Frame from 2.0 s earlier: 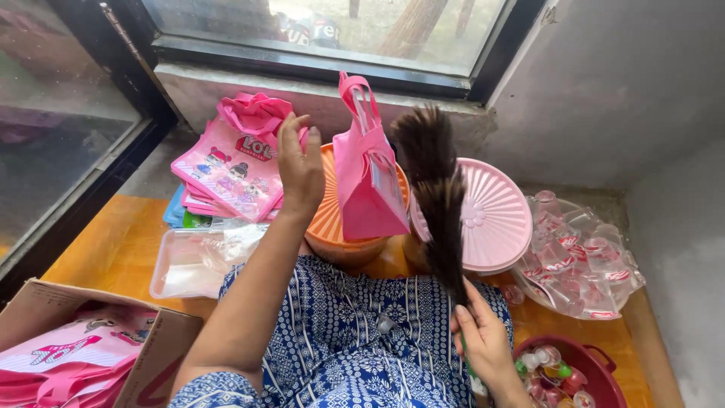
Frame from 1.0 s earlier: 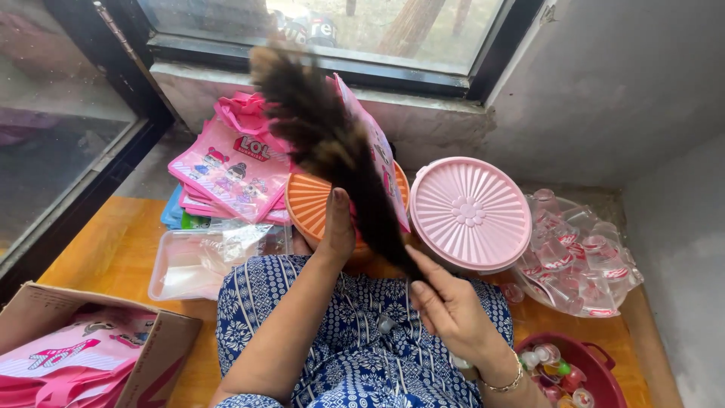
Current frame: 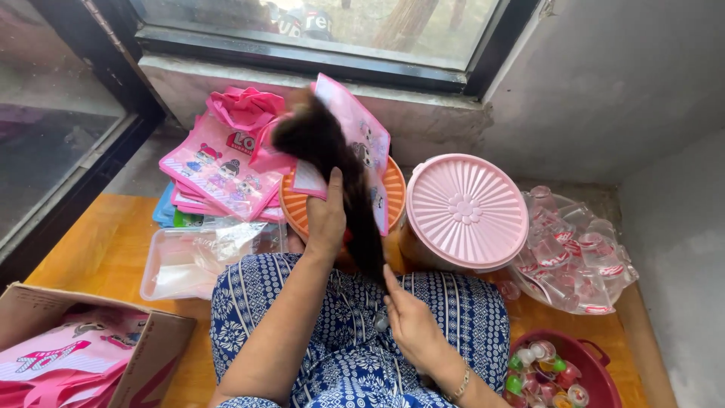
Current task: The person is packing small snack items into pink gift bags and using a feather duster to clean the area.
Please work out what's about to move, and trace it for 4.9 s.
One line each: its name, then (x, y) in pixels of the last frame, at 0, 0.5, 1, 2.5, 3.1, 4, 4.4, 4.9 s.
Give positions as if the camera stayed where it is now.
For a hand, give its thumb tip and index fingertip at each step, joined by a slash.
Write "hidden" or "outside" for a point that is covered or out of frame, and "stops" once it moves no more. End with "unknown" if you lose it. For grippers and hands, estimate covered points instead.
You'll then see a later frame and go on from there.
pink LOL gift bag: (353, 150) (354, 154) (342, 160) (340, 158) (344, 165) (330, 183) (347, 185) (314, 146)
brown feather duster: (349, 187) (360, 188) (403, 201) (403, 184) (452, 205) (392, 181) (358, 196) (387, 192)
left hand: (335, 170)/(340, 175) (329, 175)/(325, 168) (322, 175)/(330, 170) (364, 182)/(354, 170) (310, 168)/(315, 158) (286, 169)/(293, 161) (307, 168)/(320, 174) (326, 159)/(323, 146)
right hand: (387, 302)/(385, 264) (394, 295)/(395, 261) (413, 292)/(419, 266) (411, 301)/(418, 263) (456, 309)/(463, 274) (425, 276)/(425, 242) (408, 303)/(401, 268) (419, 325)/(413, 292)

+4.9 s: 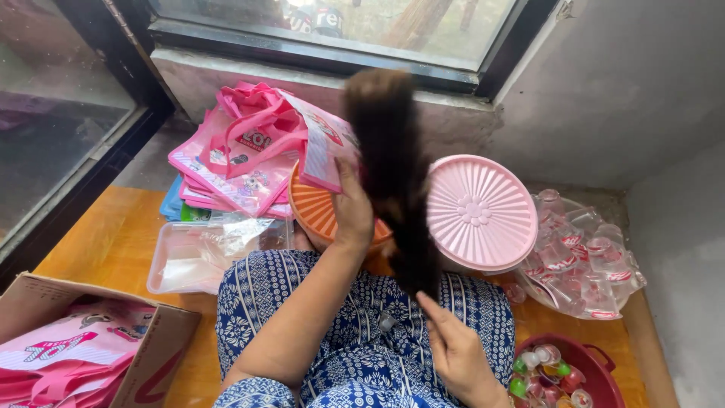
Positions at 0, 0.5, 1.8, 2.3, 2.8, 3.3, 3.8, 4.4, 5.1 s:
pink LOL gift bag: (326, 145) (337, 174) (346, 144) (369, 151) (339, 169) (336, 173) (351, 177) (347, 146) (342, 180)
brown feather duster: (399, 193) (375, 203) (426, 202) (488, 198) (415, 197) (422, 196) (445, 185) (484, 184) (425, 233)
left hand: (340, 159)/(335, 146) (359, 184)/(355, 162) (317, 120)/(341, 112) (369, 124)/(360, 130) (312, 163)/(320, 156) (290, 164)/(245, 151) (353, 117)/(324, 111) (347, 110)/(352, 115) (362, 160)/(346, 156)
right hand: (428, 327)/(422, 294) (421, 324)/(420, 281) (441, 336)/(448, 303) (481, 320)/(490, 288) (431, 281)/(430, 250) (440, 270)/(441, 245) (465, 286)/(465, 256) (492, 297)/(497, 265) (444, 295)/(438, 271)

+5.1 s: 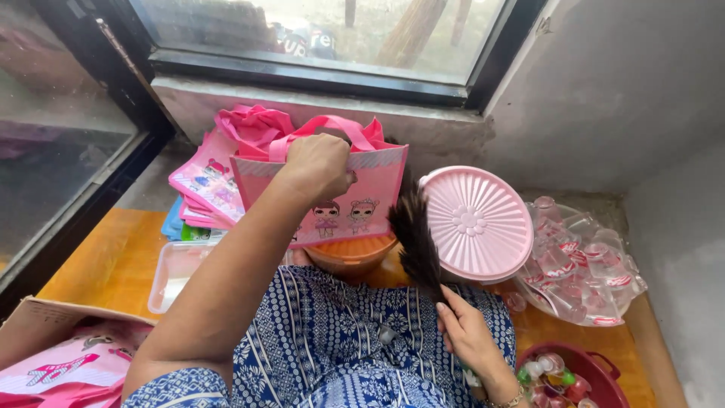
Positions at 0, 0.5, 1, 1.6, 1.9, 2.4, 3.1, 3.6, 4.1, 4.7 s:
pink LOL gift bag: (334, 195) (335, 178) (346, 184) (339, 164) (341, 175) (336, 170) (332, 158) (328, 160) (348, 168) (331, 156)
brown feather duster: (419, 244) (436, 232) (459, 201) (461, 229) (474, 233) (434, 258) (406, 254) (404, 259) (432, 228) (302, 202)
left hand: (353, 176)/(338, 172) (337, 144)/(349, 150) (344, 151)/(346, 154) (370, 199)/(358, 184) (331, 186)/(325, 194) (337, 184)/(329, 196) (355, 210)/(328, 178) (391, 183)/(319, 156) (336, 166)/(322, 145) (335, 185)/(335, 175)
right hand: (440, 306)/(434, 281) (461, 331)/(460, 301) (479, 321)/(480, 288) (471, 343)/(471, 312) (490, 368)/(503, 333) (478, 363)/(476, 333) (437, 345)/(436, 309) (438, 361)/(440, 327) (458, 337)/(459, 303) (382, 319)/(376, 276)

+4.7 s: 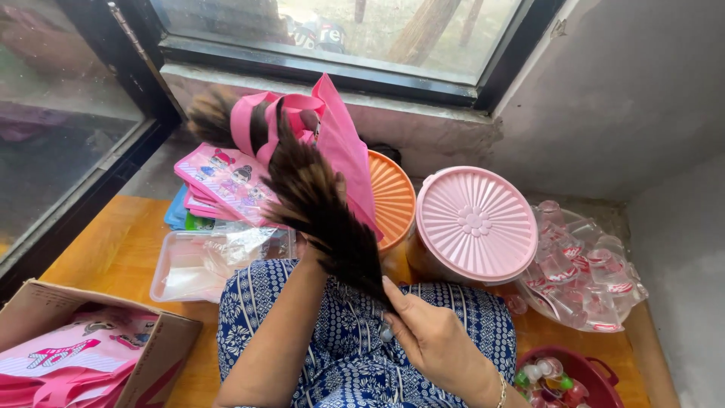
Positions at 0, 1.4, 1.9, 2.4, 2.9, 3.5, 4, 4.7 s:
pink LOL gift bag: (340, 153) (338, 178) (343, 185) (319, 176) (313, 174) (327, 167) (330, 169) (341, 171)
brown feather duster: (312, 198) (477, 253) (433, 214) (358, 181) (354, 179) (384, 202) stops
left hand: (343, 183)/(343, 173) (271, 152)/(290, 161) (372, 244)/(308, 192) (328, 187)/(339, 197) (343, 188)/(336, 200) (330, 205)/(325, 211) (348, 215)/(336, 207) (347, 191)/(329, 189)
right hand: (388, 319)/(384, 276) (550, 365)/(529, 348) (461, 327)/(462, 292) (393, 286)/(390, 255) (384, 284)/(385, 256) (393, 293)/(394, 264) (396, 303)/(396, 271) (391, 312)/(393, 279)

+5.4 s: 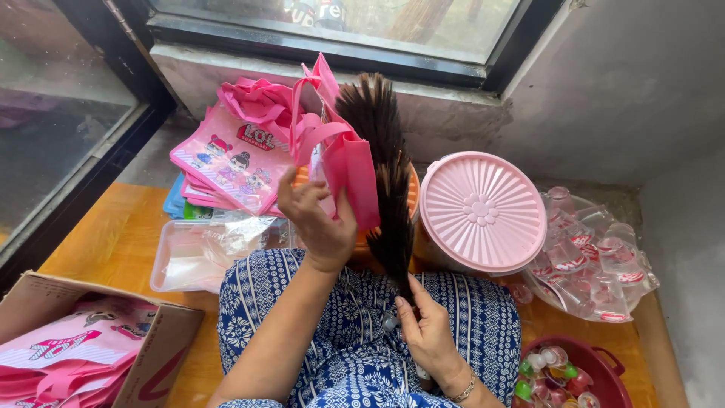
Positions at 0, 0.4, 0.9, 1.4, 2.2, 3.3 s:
pink LOL gift bag: (338, 156) (346, 158) (335, 144) (312, 152) (304, 157) (388, 132)
brown feather duster: (387, 181) (395, 187) (425, 182) (353, 175) (350, 178) (386, 173)
left hand: (336, 184)/(322, 183) (389, 205)/(362, 173) (333, 175)/(327, 169) (319, 179)/(300, 172) (302, 183)/(294, 166) (326, 144)/(336, 139)
right hand: (398, 303)/(400, 270) (398, 307)/(400, 274) (415, 293)/(414, 264) (389, 292)/(385, 258) (397, 291)/(400, 253) (424, 297)/(432, 258)

